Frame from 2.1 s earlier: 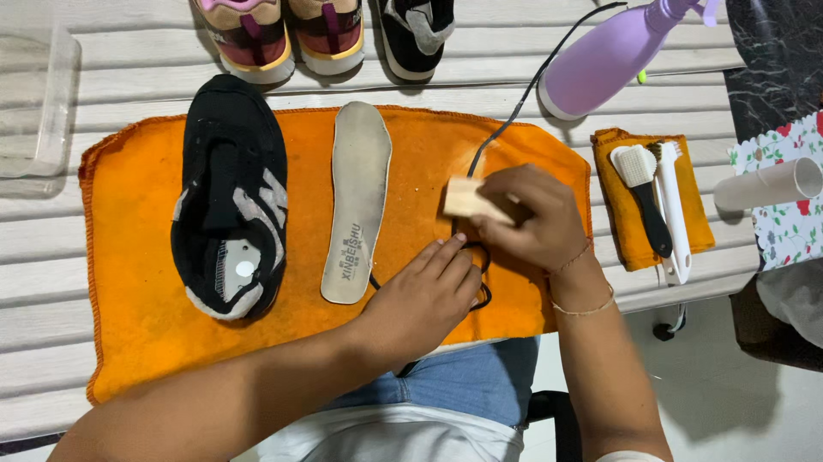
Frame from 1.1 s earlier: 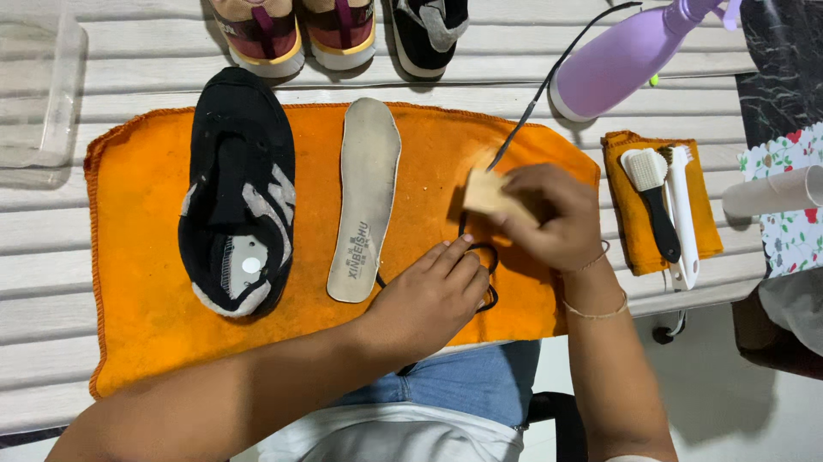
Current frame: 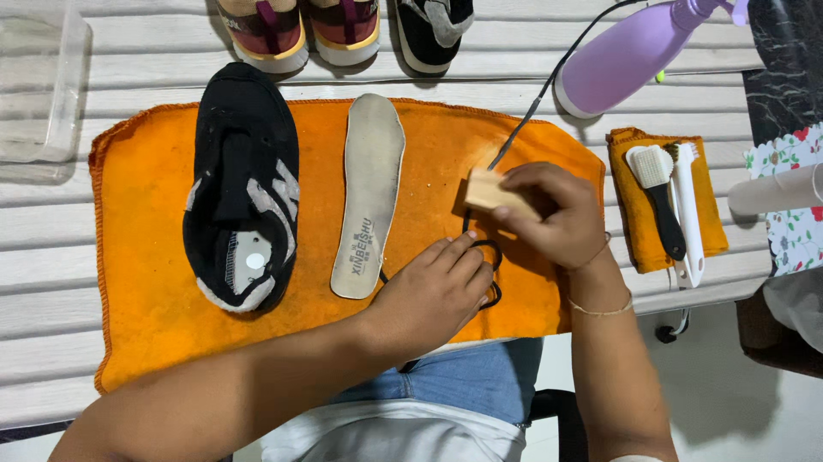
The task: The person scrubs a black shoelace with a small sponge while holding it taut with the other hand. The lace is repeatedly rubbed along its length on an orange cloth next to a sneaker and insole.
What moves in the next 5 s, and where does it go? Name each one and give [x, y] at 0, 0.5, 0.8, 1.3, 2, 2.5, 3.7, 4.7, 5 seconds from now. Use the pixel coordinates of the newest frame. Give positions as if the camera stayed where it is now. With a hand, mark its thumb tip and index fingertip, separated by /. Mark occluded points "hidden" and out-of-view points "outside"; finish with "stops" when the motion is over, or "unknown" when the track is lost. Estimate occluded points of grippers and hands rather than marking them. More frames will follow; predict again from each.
small wooden scrub brush: [496, 195] [542, 153] [518, 163] [532, 157] [525, 160] [509, 192] [487, 201] [491, 208] [500, 202]
black shoelace: [467, 226] [468, 223] [468, 222] [466, 223] [469, 223] [468, 223] [488, 244] [487, 244] [471, 231]
right hand: [492, 202]/[503, 181] [523, 167]/[552, 140] [502, 175]/[529, 146] [518, 172]/[541, 148] [509, 176]/[533, 151] [498, 207]/[512, 176] [479, 218]/[490, 190] [478, 228]/[487, 197] [487, 219]/[499, 190]

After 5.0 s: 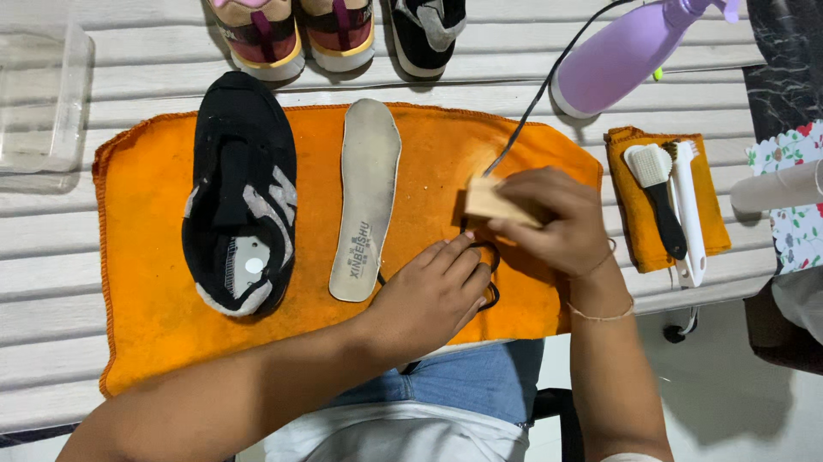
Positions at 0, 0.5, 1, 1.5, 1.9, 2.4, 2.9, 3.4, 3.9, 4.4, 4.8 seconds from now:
small wooden scrub brush: [496, 203] [490, 191] [520, 175] [511, 194] [531, 172] [507, 209] [513, 186] [537, 165] [508, 205] [532, 166] [544, 168]
black shoelace: [468, 232] [465, 226] [480, 227] [483, 225] [481, 221] [488, 246] [482, 220] [482, 219] [483, 240] [482, 223] [480, 222]
left hand: [488, 297]/[487, 268] [490, 298]/[489, 266] [474, 291]/[485, 262] [471, 298]/[477, 262] [471, 305]/[471, 269] stops
right hand: [483, 221]/[495, 191] [478, 208]/[489, 177] [508, 189]/[529, 158] [499, 206]/[509, 179] [522, 183]/[536, 157] [496, 224]/[501, 197] [510, 200]/[520, 178] [529, 177]/[546, 153] [497, 220]/[505, 193] [521, 178]/[540, 159] [534, 178]/[551, 158]

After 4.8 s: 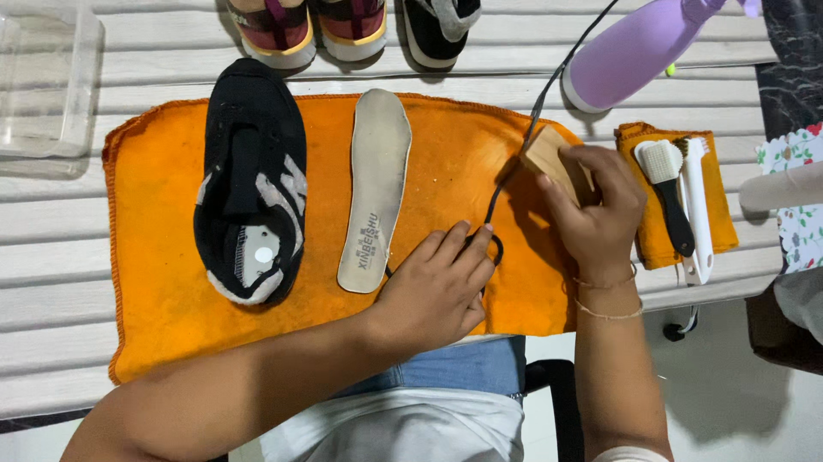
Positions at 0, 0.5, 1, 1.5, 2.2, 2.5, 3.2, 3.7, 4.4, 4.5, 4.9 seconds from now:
small wooden scrub brush: [556, 162] [547, 164] [547, 168] [513, 167] [518, 193] [529, 182] [542, 166] [506, 205] [511, 197] [507, 190] [515, 175]
black shoelace: [490, 216] [489, 214] [487, 216] [483, 213] [482, 216] [484, 214] [481, 216] [493, 238] [489, 234] [479, 218] [478, 217]
right hand: [545, 172]/[563, 152] [538, 176]/[557, 152] [529, 180]/[551, 157] [506, 184]/[518, 156] [507, 205]/[519, 180] [518, 198]/[534, 171] [529, 181]/[548, 157] [492, 221]/[503, 194] [501, 211]/[513, 186] [498, 207]/[513, 182] [508, 191]/[522, 167]

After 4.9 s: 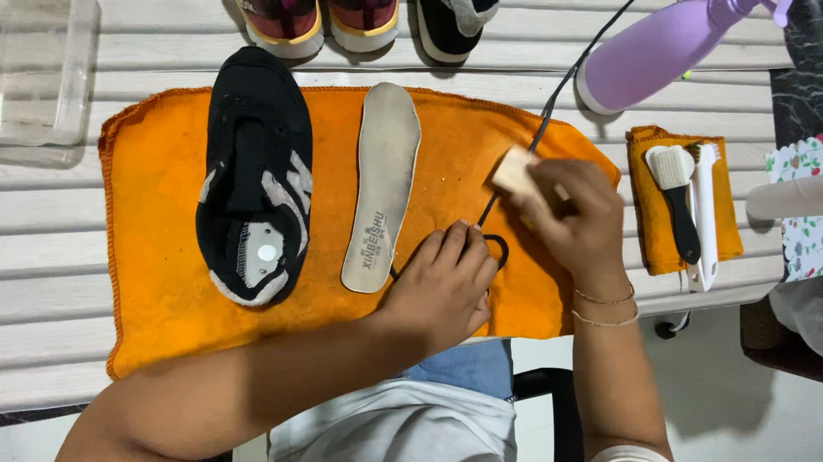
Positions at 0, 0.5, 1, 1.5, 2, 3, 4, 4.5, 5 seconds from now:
small wooden scrub brush: [523, 177] [551, 165] [528, 186] [507, 196] [548, 158] [510, 189] [546, 160] [534, 179] [547, 175]
black shoelace: [484, 218] [483, 218] [484, 216] [483, 222] [485, 217] [482, 217] [482, 217] [486, 215] [470, 232]
left hand: [481, 294]/[479, 259] [483, 292]/[478, 259] [483, 289]/[479, 259] [485, 291]/[480, 260] [485, 292]/[480, 259] [487, 286]/[481, 260] [487, 286]/[481, 260] [480, 271]/[481, 257] [491, 296]/[461, 260]
right hand: [516, 193]/[532, 169] [542, 178]/[560, 156] [517, 205]/[538, 181] [499, 211]/[512, 184] [534, 173]/[558, 150] [505, 204]/[519, 177] [533, 175]/[559, 149] [520, 193]/[547, 159] [537, 184]/[570, 153]

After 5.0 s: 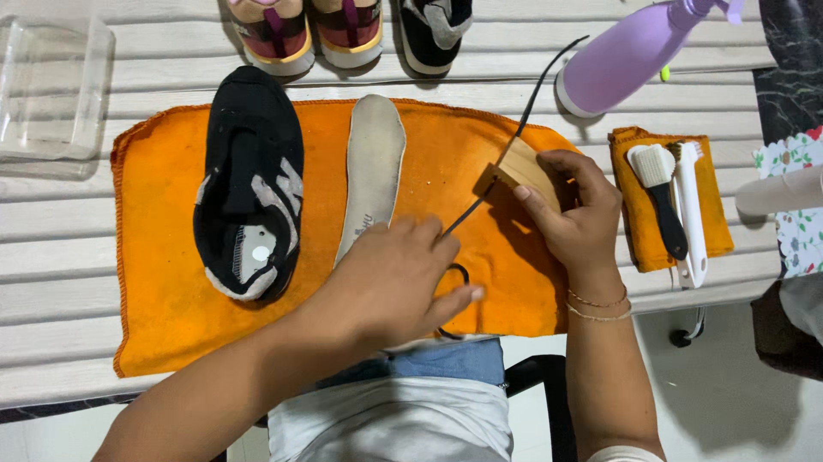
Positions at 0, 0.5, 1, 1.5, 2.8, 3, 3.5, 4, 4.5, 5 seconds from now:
small wooden scrub brush: [526, 175] [510, 184] [506, 177] [538, 158] [518, 167] [491, 194] [520, 168] [496, 190] [510, 163] [524, 158]
black shoelace: [451, 230] [452, 274] [463, 206] [458, 210] [462, 207] [450, 273] [454, 211] [447, 273] [454, 193] [448, 203]
left hand: [471, 289]/[446, 258] [450, 223]/[455, 207] [443, 232]/[453, 214] [439, 238]/[444, 224] [440, 238]/[451, 217] [439, 241]/[452, 216] [430, 235]/[439, 219] [437, 220]/[452, 201] [435, 217]/[445, 205] [442, 233]/[452, 214]
right hand: [517, 183]/[546, 153] [498, 194]/[519, 164] [499, 193]/[516, 165] [525, 167]/[550, 152] [503, 182]/[524, 156] [478, 212]/[493, 181] [508, 184]/[527, 158] [482, 199]/[496, 173] [501, 183]/[524, 160] [511, 173]/[537, 151]

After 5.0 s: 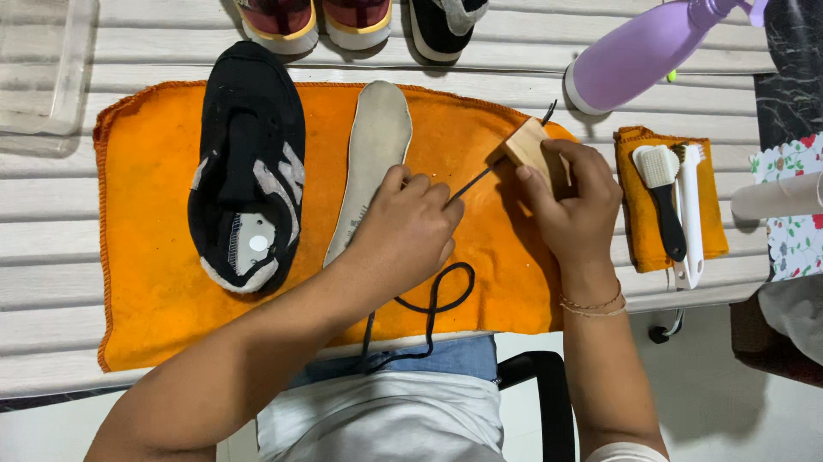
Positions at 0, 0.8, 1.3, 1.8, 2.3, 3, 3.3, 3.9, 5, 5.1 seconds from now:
small wooden scrub brush: [535, 154] [527, 158] [492, 187] [523, 156] [515, 164] [492, 183] [525, 157] [504, 180] [505, 170] [502, 172]
black shoelace: [455, 196] [463, 191] [450, 268] [460, 197] [450, 175] [446, 177] [447, 179] [470, 193] [421, 175] [419, 177]
left hand: [447, 228]/[458, 208] [447, 219]/[453, 204] [449, 219]/[449, 208] [449, 216]/[442, 212] [417, 179]/[443, 156] [415, 206]/[426, 175] [409, 200]/[424, 184] [459, 180]/[470, 176] [409, 221]/[404, 206] [405, 225]/[406, 207]
right hand: [520, 168]/[548, 148] [515, 176]/[537, 153] [479, 205]/[493, 174] [512, 174]/[534, 152] [505, 174]/[522, 149] [480, 200]/[495, 171] [513, 174]/[536, 150] [495, 195]/[508, 165] [491, 188]/[513, 158] [491, 187]/[509, 160]

